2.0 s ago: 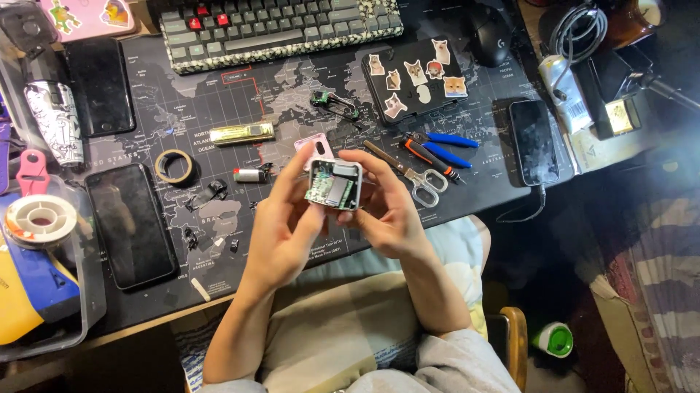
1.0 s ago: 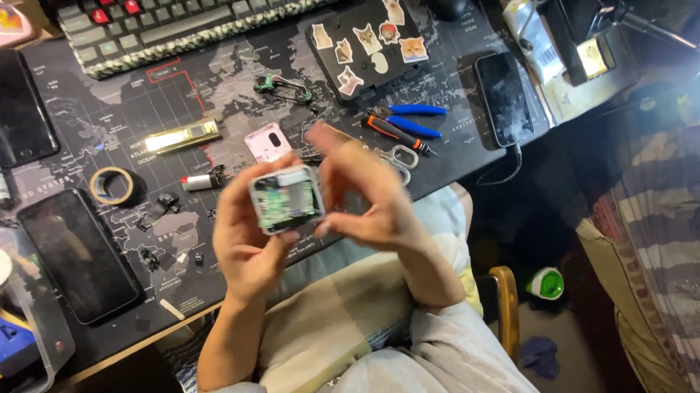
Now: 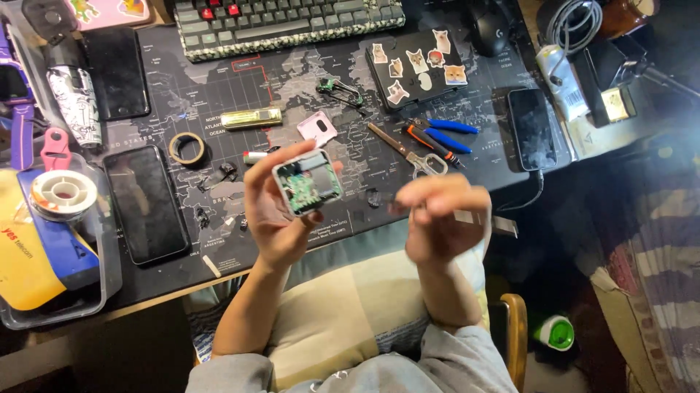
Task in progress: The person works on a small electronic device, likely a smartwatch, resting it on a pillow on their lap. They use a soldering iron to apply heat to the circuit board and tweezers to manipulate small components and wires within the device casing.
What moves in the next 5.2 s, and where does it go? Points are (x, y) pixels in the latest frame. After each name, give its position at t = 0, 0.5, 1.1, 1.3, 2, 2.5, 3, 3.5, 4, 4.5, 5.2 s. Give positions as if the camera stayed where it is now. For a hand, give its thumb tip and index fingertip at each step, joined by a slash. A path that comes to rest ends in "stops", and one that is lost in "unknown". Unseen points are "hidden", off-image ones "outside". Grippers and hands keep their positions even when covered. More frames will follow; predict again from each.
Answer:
small white electronic device with green circuit board: (307, 182) (321, 193) (314, 189) (327, 191) (342, 192) (345, 191) (349, 188) (340, 174) (314, 180) (326, 184) (338, 178)
metal tweezers: (457, 215) (387, 244) (415, 242) (381, 245) (386, 241) (391, 235) (390, 248) (355, 253) (385, 263) (439, 222) (421, 208)
left hand: (319, 216)/(277, 151) (333, 226)/(291, 168) (331, 226)/(286, 166) (341, 224)/(297, 166) (354, 223)/(321, 165) (355, 221)/(329, 158) (354, 216)/(330, 155) (350, 197)/(317, 148) (325, 212)/(291, 149) (310, 214)/(308, 143) (323, 198)/(318, 142)
right hand: (412, 212)/(430, 209) (370, 245)/(379, 246) (402, 248)/(389, 231) (349, 230)/(346, 207) (352, 202)/(362, 209) (360, 201)/(367, 201) (365, 205)/(363, 206) (358, 209)/(346, 198) (356, 216)/(346, 201) (428, 228)/(402, 216) (385, 186)/(379, 199)

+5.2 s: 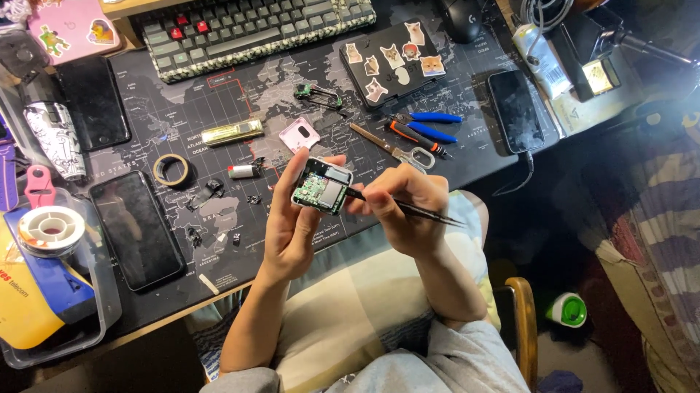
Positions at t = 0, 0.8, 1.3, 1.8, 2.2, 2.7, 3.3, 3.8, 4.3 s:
small white electronic device with green circuit board: (322, 186) (311, 184) (315, 187) (311, 186) (316, 188) (333, 196) stops
metal tweezers: (405, 207) (390, 204) (391, 195) (388, 200) (435, 207) (359, 142) (349, 143) stops
left hand: (309, 207)/(298, 152) (308, 203)/(289, 156) (309, 202)/(294, 168) (305, 202)/(293, 180) (311, 202)/(303, 173) (332, 213)/(336, 171) (330, 213)/(337, 170) (328, 211)/(341, 174) (333, 206)/(343, 163)
right hand: (365, 190)/(364, 203) (361, 187)/(359, 203) (360, 174)/(356, 197) (355, 182)/(354, 203) (414, 184)/(396, 207) (360, 151)/(353, 113) (347, 209)/(337, 186) (342, 214)/(340, 187) (337, 201)/(336, 185)

